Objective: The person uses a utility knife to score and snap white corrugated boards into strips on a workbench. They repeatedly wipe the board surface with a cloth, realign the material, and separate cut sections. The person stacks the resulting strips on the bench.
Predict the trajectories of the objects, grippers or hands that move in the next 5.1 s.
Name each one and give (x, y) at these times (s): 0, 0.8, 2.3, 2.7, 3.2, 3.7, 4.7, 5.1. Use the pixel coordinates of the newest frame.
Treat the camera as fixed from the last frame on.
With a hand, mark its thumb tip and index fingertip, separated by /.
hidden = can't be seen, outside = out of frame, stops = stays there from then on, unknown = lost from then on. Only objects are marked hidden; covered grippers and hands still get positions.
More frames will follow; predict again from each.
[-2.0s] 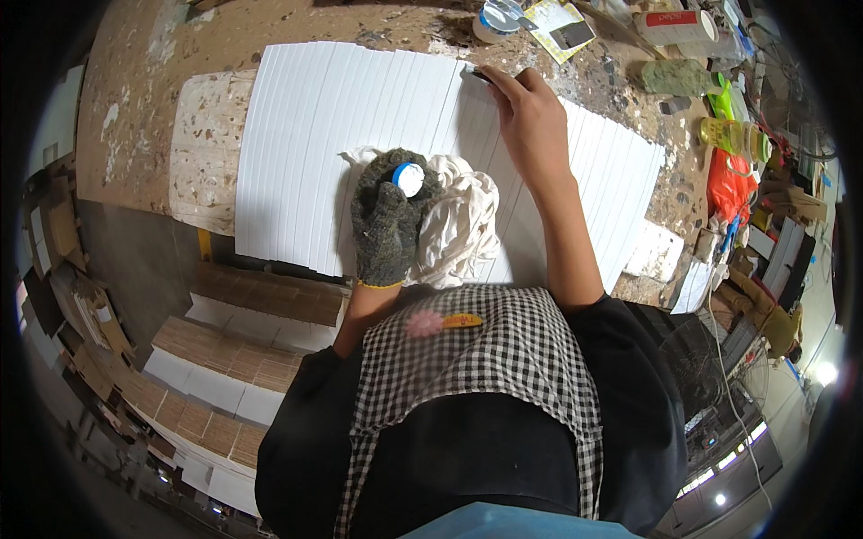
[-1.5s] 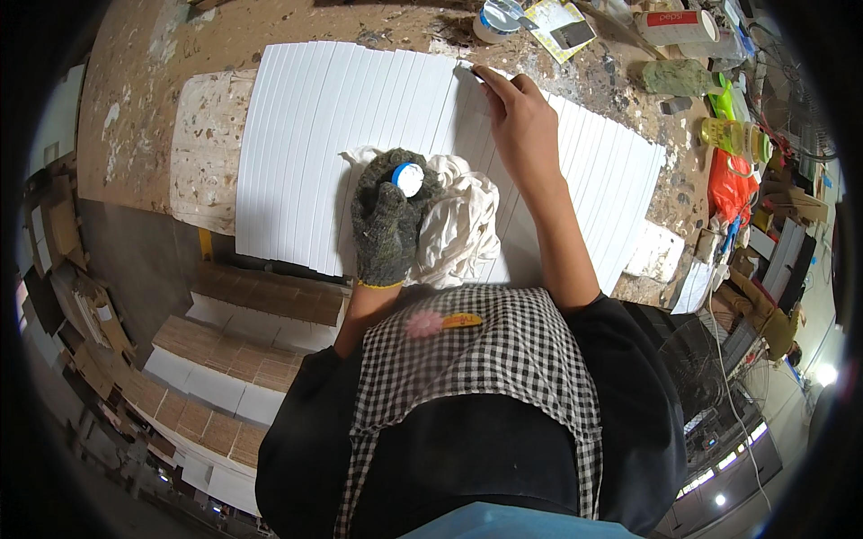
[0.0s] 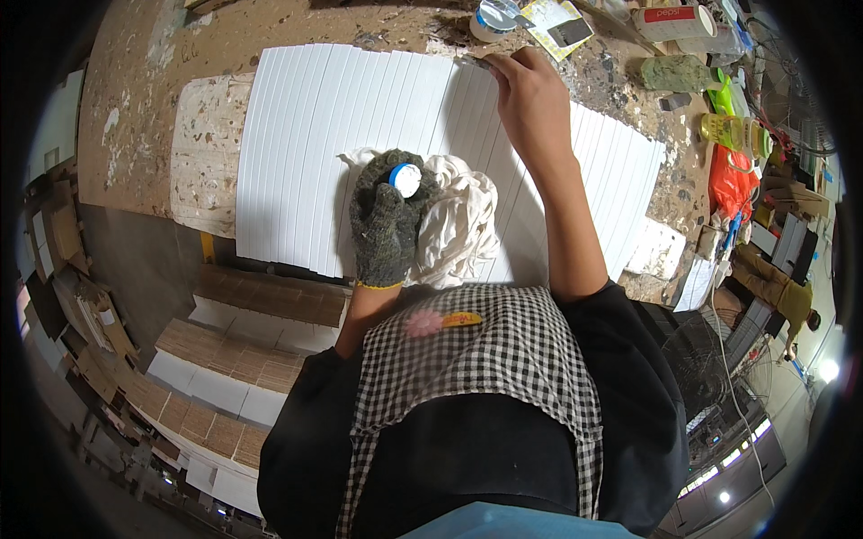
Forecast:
blue bottle cap with white paste: (405, 179) (398, 181) (442, 224) outside outside hidden hidden hidden
small metal scraper: (480, 62) (508, 109) (459, 226) outside hidden hidden hidden hidden
left hand: (384, 188)/(393, 153) (376, 191)/(382, 148) (394, 236)/(393, 190) (458, 219)/(466, 200) (460, 217)/(460, 195) (465, 217)/(459, 187) (469, 233)/(461, 210) (466, 225)/(462, 182)
right hand: (496, 68)/(489, 56) (509, 119)/(503, 106) (456, 247)/(453, 211) outside outside outside unknown

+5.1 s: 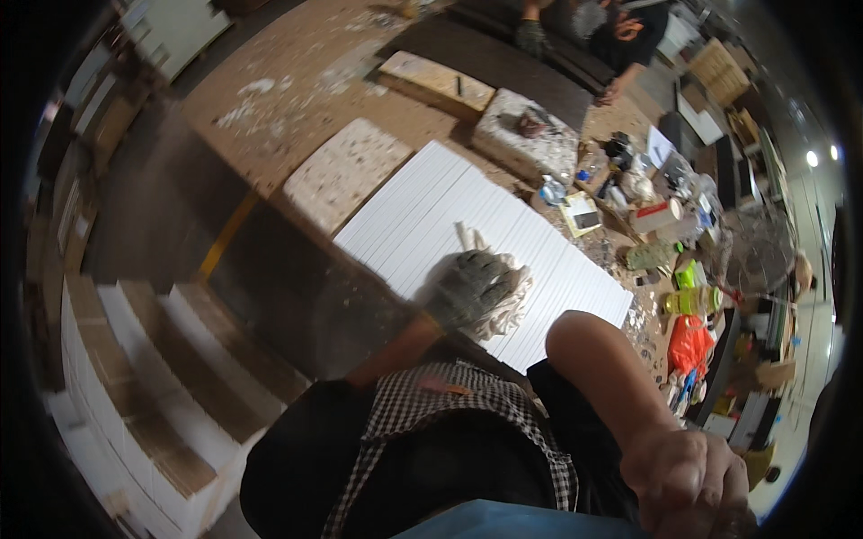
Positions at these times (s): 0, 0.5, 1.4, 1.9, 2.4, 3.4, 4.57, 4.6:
left hand: (501, 302)/(512, 269) (506, 292)/(518, 273) (505, 288)/(519, 273) (507, 286)/(512, 271) (506, 283)/(508, 267) (500, 272)/(495, 261) (494, 274)/(497, 262) (492, 274)/(496, 262)
right hand: (680, 455)/(702, 443) (617, 435)/(652, 377) (605, 435)/(615, 390) outside (711, 503)/(683, 504) (744, 474)/(720, 487) (724, 414)/(706, 420) (714, 406)/(696, 408)

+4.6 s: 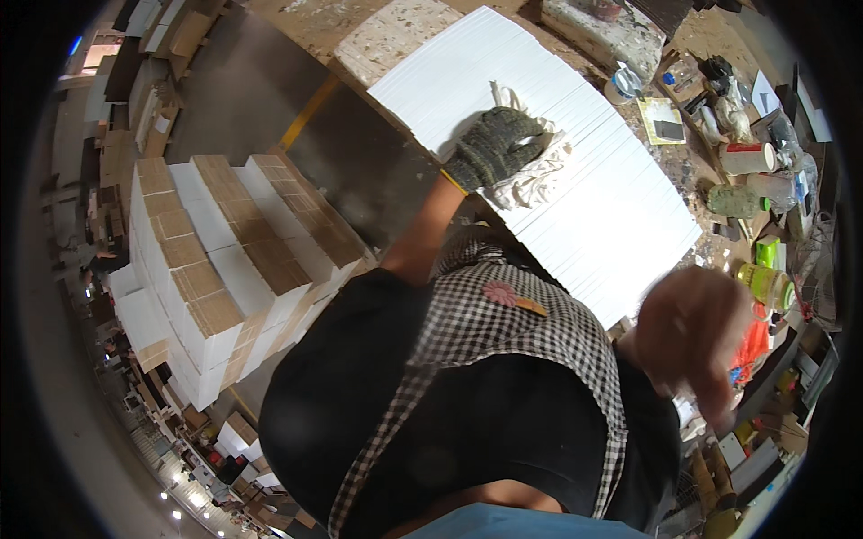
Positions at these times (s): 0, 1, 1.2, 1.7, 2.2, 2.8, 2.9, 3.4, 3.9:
white cloth rag: (531, 167) (523, 153) (528, 155) (522, 183) (509, 172) (507, 170) (509, 169) stops
long black knife blade: hidden hidden hidden hidden hidden (720, 379) (737, 325) (608, 113) (607, 115)
left hand: (534, 145)/(540, 133) (550, 199)/(551, 153) (546, 184)/(548, 155) (533, 174)/(508, 130) (505, 146)/(496, 118) (491, 148)/(487, 125) (491, 150)/(485, 126) (497, 162)/(492, 138) (498, 164)/(495, 139)
right hand: (726, 413)/(702, 398) (618, 251)/(628, 244) (615, 249)/(626, 242) (633, 243)/(640, 233) (695, 392)/(699, 387) (719, 370)/(723, 375) (731, 327)/(734, 324) (609, 126)/(614, 109) (610, 130)/(614, 115)

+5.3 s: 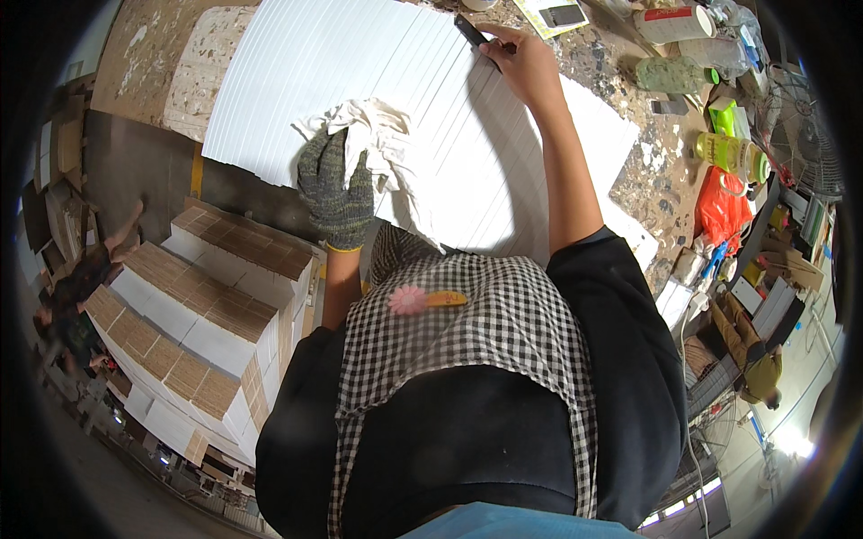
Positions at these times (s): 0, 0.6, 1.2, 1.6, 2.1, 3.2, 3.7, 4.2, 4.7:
long black knife blade: (471, 31) (455, 21) (424, 17) (424, 8) (425, 8) (386, 5) (375, 11) (374, 11) (502, 54)
right hand: (482, 49)/(479, 31) (465, 38)/(461, 19) (444, 35)/(438, 18) (448, 25)/(437, 11) (446, 25)/(438, 15) (403, 13)/(408, 13) (393, 20)/(393, 10) (394, 20)/(397, 14) (514, 77)/(518, 63)

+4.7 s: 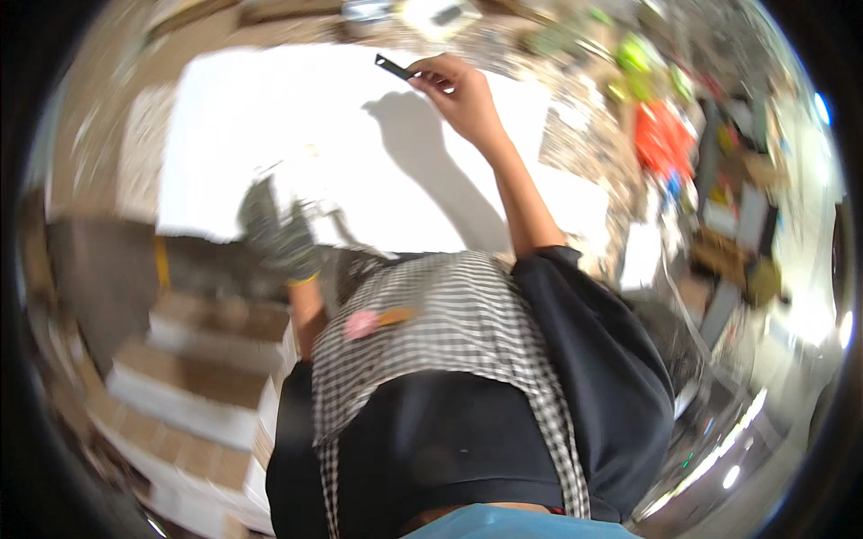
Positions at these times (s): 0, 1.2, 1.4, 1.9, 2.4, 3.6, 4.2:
white cloth rag: (307, 199) (479, 198) (382, 195) (351, 126) (303, 117) (395, 78) (381, 81)
left hand: (291, 190)/(266, 178) (419, 241)/(373, 187) (341, 209)/(294, 187) (352, 221)/(299, 197) (273, 233)/(214, 251) (298, 227)/(285, 211) (294, 224)/(280, 208)
right hand: (411, 84)/(412, 71) (483, 170)/(488, 118) (368, 233)/(344, 207) (346, 147)/(328, 126) (304, 137)/(290, 122) (363, 38)/(342, 42) (358, 37)/(338, 36)

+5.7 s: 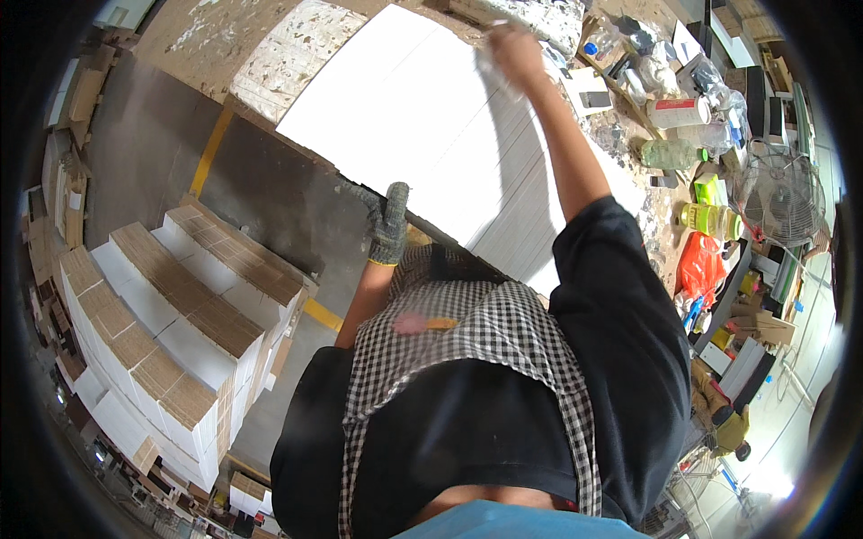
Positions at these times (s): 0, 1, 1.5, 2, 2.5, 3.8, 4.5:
white cloth rag: (504, 62) (311, 217) (339, 193) (433, 206) (596, 173) (646, 291) (646, 291)
long black knife blade: hidden hidden hidden hidden hidden (684, 293) (607, 166)
left hand: (405, 211)/(401, 193) (414, 199)/(413, 184) (303, 240)/(289, 221) (381, 198)/(370, 170) (534, 268)/(554, 234) (544, 304)/(572, 281) (540, 301)/(564, 281)
right hand: (481, 48)/(491, 45) (284, 229)/(271, 234) (335, 202)/(316, 199) (446, 246)/(443, 223) (582, 194)/(587, 192) (681, 302)/(680, 299) (615, 179)/(614, 166)

